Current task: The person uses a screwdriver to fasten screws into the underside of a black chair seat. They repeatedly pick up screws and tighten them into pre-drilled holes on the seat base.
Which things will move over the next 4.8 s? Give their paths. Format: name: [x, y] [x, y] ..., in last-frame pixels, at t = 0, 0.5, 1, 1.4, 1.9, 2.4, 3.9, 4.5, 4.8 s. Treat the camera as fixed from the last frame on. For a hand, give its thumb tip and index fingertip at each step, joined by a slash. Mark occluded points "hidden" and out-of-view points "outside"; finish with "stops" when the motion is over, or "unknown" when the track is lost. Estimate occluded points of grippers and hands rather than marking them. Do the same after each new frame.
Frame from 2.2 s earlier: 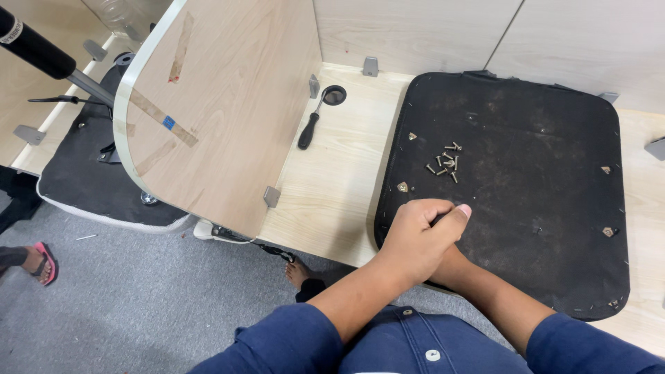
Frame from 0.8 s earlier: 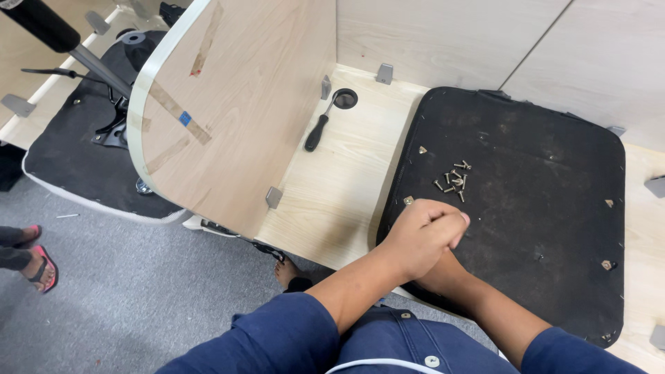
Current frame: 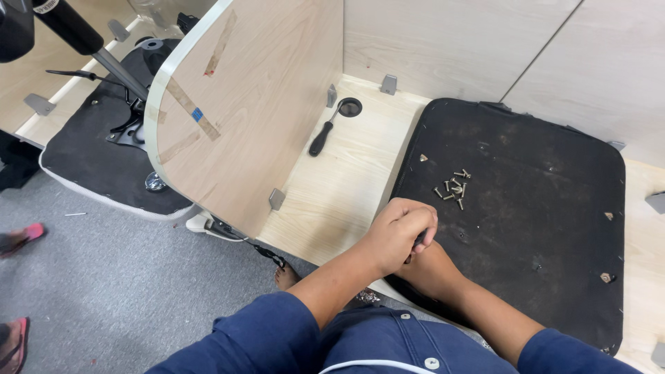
black chair seat: [514, 220] [514, 220] [514, 220] [514, 220] [514, 220] [514, 220] [471, 202] [489, 208] [490, 208]
black-handled screwdriver: [419, 240] [417, 226] [454, 227] [509, 235] [511, 238] [528, 252] [550, 254] [547, 286] [549, 285]
left hand: [430, 217]/[423, 243] [427, 203]/[425, 229] [444, 186]/[445, 206] [405, 185]/[391, 179] [440, 205]/[461, 189] [453, 206]/[470, 203] [464, 224]/[459, 217] [467, 228]/[459, 224] [468, 233]/[457, 231]
right hand: [389, 264]/[393, 257] [415, 240]/[410, 225] [439, 230]/[441, 200] [503, 219]/[506, 211] [502, 231]/[510, 224] [518, 259]/[536, 250] [559, 240]/[569, 249] [558, 269]/[562, 271] [560, 269]/[563, 270]

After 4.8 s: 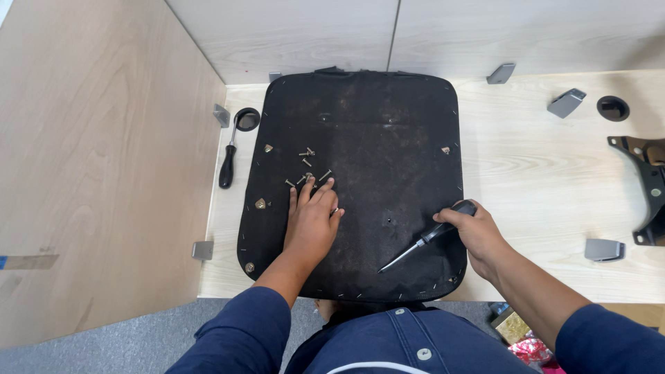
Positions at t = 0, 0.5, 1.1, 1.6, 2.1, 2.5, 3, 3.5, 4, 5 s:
black-handled screwdriver: [433, 233] [433, 232] [434, 216] [454, 164] [517, 126] [538, 110] [529, 97] [520, 93] stops
small metal screw: hidden hidden hidden [359, 209] [419, 184] [430, 158] [446, 142] [449, 140] [449, 138] hidden
left hand: [343, 210]/[334, 210] [343, 211]/[333, 212] [339, 211]/[329, 212] [368, 210]/[361, 210] [420, 188]/[422, 180] [433, 161]/[429, 154] [445, 140]/[443, 136] [449, 139]/[449, 137] [450, 138]/[448, 138] [444, 143]/[445, 145]
right hand: [437, 216]/[445, 213] [435, 214]/[443, 211] [427, 196]/[449, 191] [438, 167]/[454, 147] [503, 120]/[531, 102] [522, 107]/[550, 88] [512, 96]/[536, 77] [505, 90]/[529, 71] stops

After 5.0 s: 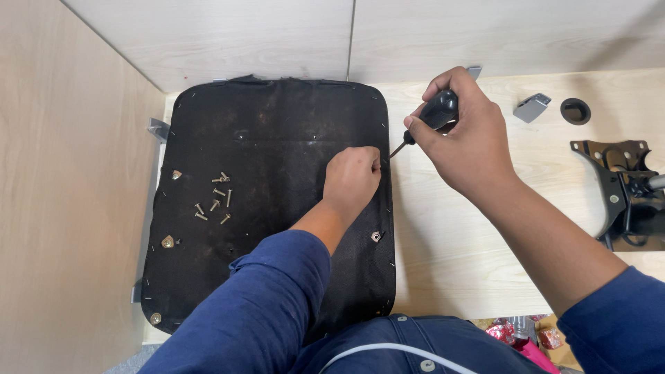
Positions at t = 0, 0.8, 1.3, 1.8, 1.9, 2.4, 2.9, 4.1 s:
black-handled screwdriver: [424, 122] [410, 124] [407, 123] [408, 121] [407, 121] [404, 121] [400, 128] [378, 136]
right hand: [409, 119]/[430, 101] [394, 123]/[413, 103] [389, 124]/[410, 104] [395, 125]/[412, 99] [398, 128]/[418, 95] [399, 127]/[402, 91] [384, 123]/[407, 91] [378, 104]/[375, 118]

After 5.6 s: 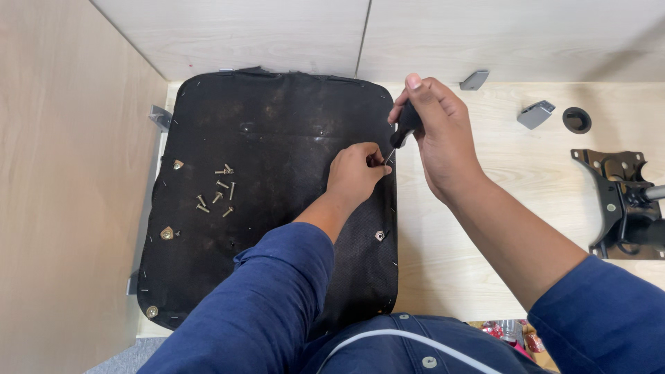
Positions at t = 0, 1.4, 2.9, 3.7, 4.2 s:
right hand: [416, 78]/[404, 108] [407, 72]/[390, 105] [421, 76]/[395, 119] stops

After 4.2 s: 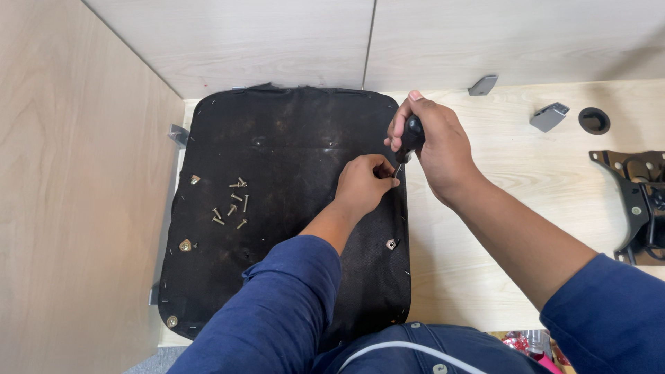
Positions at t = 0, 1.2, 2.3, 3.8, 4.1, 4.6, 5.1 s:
black-handled screwdriver: [409, 141] [413, 139] [420, 138] [427, 136] [428, 140] [424, 144] [432, 134]
right hand: [418, 90]/[399, 131] [421, 85]/[405, 127] [428, 88]/[415, 127] [448, 87]/[428, 117] [443, 97]/[429, 125] [423, 101]/[417, 136] [410, 112]/[418, 145]

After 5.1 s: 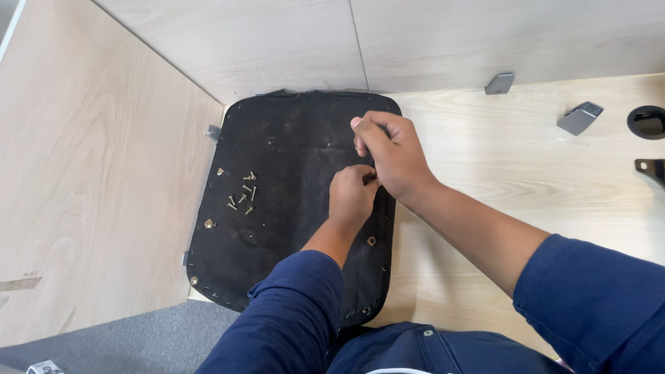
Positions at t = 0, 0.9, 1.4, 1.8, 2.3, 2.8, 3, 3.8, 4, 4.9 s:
black-handled screwdriver: [378, 140] [371, 145] [373, 152] [382, 145] [374, 148] [371, 150] [368, 153] [355, 150] [353, 151] [358, 150]
right hand: [356, 120]/[365, 150] [369, 100]/[369, 128] [382, 122]/[379, 123] [409, 110]/[392, 120] [386, 111]/[386, 119] [381, 116]/[380, 123] [377, 121]/[374, 126] [361, 103]/[355, 138] [352, 113]/[352, 141] [345, 126]/[356, 137]

